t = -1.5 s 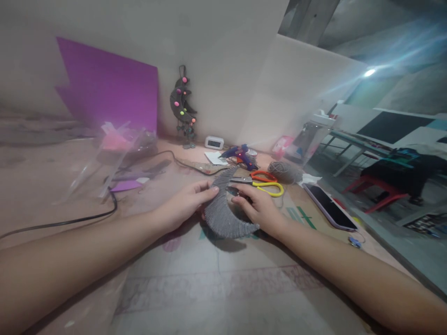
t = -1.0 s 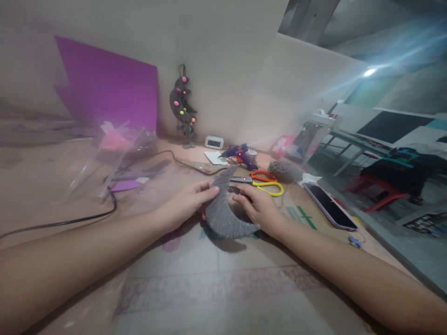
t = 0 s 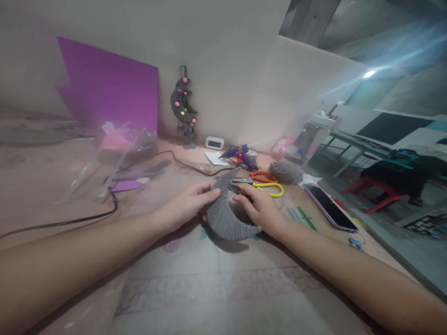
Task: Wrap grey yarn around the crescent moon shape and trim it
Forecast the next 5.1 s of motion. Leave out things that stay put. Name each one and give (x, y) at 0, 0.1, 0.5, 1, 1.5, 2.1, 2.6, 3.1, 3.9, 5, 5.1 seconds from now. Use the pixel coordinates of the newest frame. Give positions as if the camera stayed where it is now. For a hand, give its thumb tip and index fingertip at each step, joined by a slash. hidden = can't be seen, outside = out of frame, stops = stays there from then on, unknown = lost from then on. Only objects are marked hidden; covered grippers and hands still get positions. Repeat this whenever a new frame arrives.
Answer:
left hand: (225, 192)/(222, 199) (226, 192)/(224, 198) (225, 191)/(225, 197) (224, 190)/(226, 192) (225, 190)/(225, 193) (224, 190)/(225, 193) (223, 189)/(225, 192) (224, 190)/(222, 195) (223, 190)/(224, 195) (223, 190)/(227, 191) (223, 192)/(229, 191)
right hand: (235, 196)/(228, 188) (235, 196)/(228, 188) (235, 197)/(230, 189) (235, 196)/(229, 188) (235, 196)/(228, 187) (235, 196)/(229, 188) (234, 197)/(228, 187) (234, 197)/(228, 188) (234, 197)/(229, 187) (238, 194)/(235, 184) (240, 194)/(240, 182)

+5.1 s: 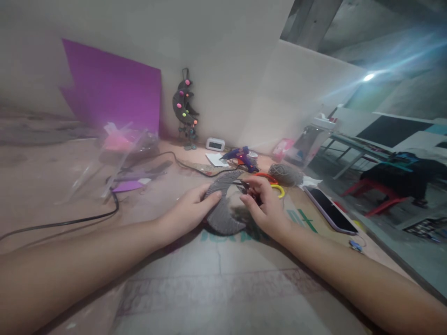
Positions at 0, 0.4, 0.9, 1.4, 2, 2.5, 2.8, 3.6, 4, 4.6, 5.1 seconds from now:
grey yarn-wrapped crescent moon: (219, 205) (221, 215) (220, 217) (222, 218) (221, 216) (221, 218) (221, 218) (223, 210) (221, 194) (211, 178) (201, 168)
small thread snips: (245, 189) (241, 198) (241, 199) (241, 198) (244, 197) (239, 199) (238, 199) (245, 196) (239, 206) (246, 192) (234, 196)
left hand: (224, 193)/(230, 192) (225, 200)/(231, 202) (226, 203)/(231, 205) (225, 204)/(231, 206) (226, 201)/(233, 200) (225, 203)/(230, 206) (225, 204)/(230, 208) (230, 211)/(237, 200) (229, 206)/(231, 201) (218, 181)/(212, 193) (207, 172)/(204, 183)
right hand: (241, 196)/(241, 183) (237, 203)/(232, 190) (236, 203)/(230, 191) (237, 200)/(231, 192) (238, 200)/(233, 189) (236, 202)/(230, 194) (236, 202)/(230, 194) (238, 200)/(234, 187) (232, 212)/(225, 198) (240, 196)/(237, 183) (240, 198)/(233, 200)

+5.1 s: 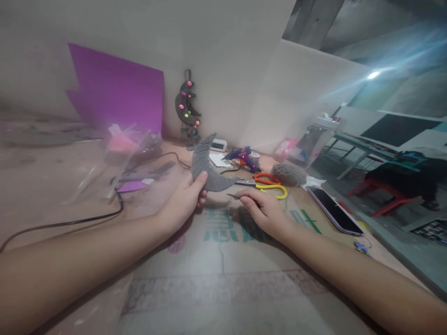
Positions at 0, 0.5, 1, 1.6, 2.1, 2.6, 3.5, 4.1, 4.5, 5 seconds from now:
grey yarn-wrapped crescent moon: (203, 168) (211, 179) stops
small thread snips: (236, 196) (235, 203) hidden hidden (236, 209) hidden hidden (249, 202) (243, 196) (242, 197)
left hand: (209, 172)/(207, 183) (215, 179)/(215, 186) (219, 181)/(221, 186) (220, 183)/(220, 190) (218, 181)/(216, 191) (219, 183)/(214, 192) stops
right hand: (242, 198)/(235, 201) (239, 200)/(237, 214) (235, 204)/(236, 218) (234, 207)/(233, 217) (230, 215)/(230, 218) (232, 207)/(233, 215) (232, 207)/(235, 216) (238, 208)/(236, 196) (237, 203)/(238, 193) (237, 200)/(236, 193)

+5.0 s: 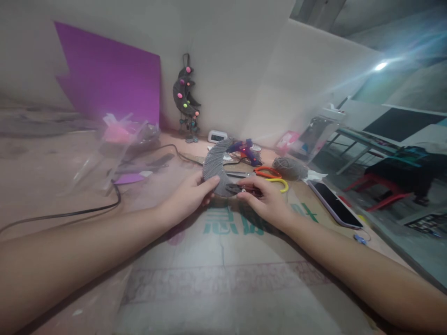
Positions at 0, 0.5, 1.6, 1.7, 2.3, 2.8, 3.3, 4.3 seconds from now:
grey yarn-wrapped crescent moon: (214, 172) (215, 173) (224, 181) stops
left hand: (222, 178)/(215, 187) (221, 178)/(216, 186) (229, 189)/(222, 198) stops

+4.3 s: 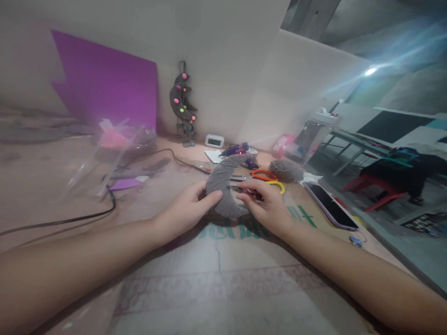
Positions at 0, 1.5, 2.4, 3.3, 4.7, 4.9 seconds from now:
left hand: (225, 193)/(220, 201) (224, 194)/(226, 197) (226, 193)/(225, 197) (224, 191)/(219, 198) (224, 190)/(222, 185) (223, 191)/(222, 185)

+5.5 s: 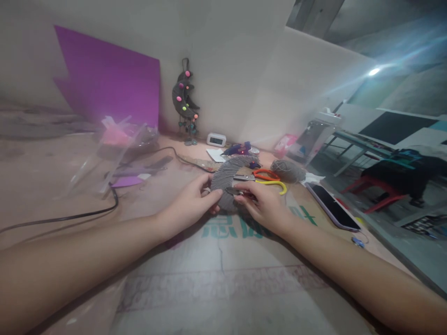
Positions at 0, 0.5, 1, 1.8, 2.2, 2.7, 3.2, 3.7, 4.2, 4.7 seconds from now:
small thread snips: (240, 193) (242, 193) (236, 214) (241, 191) (241, 190) (247, 187) (243, 189) (242, 190) (250, 191) (246, 204)
right hand: (237, 197)/(235, 189) (240, 197)/(237, 190) (237, 217)/(232, 208) (239, 195)/(238, 187) (239, 195)/(238, 188) (244, 193)/(242, 184) (240, 194)/(239, 185) (240, 195)/(237, 188) (245, 196)/(246, 184) (240, 206)/(240, 207)

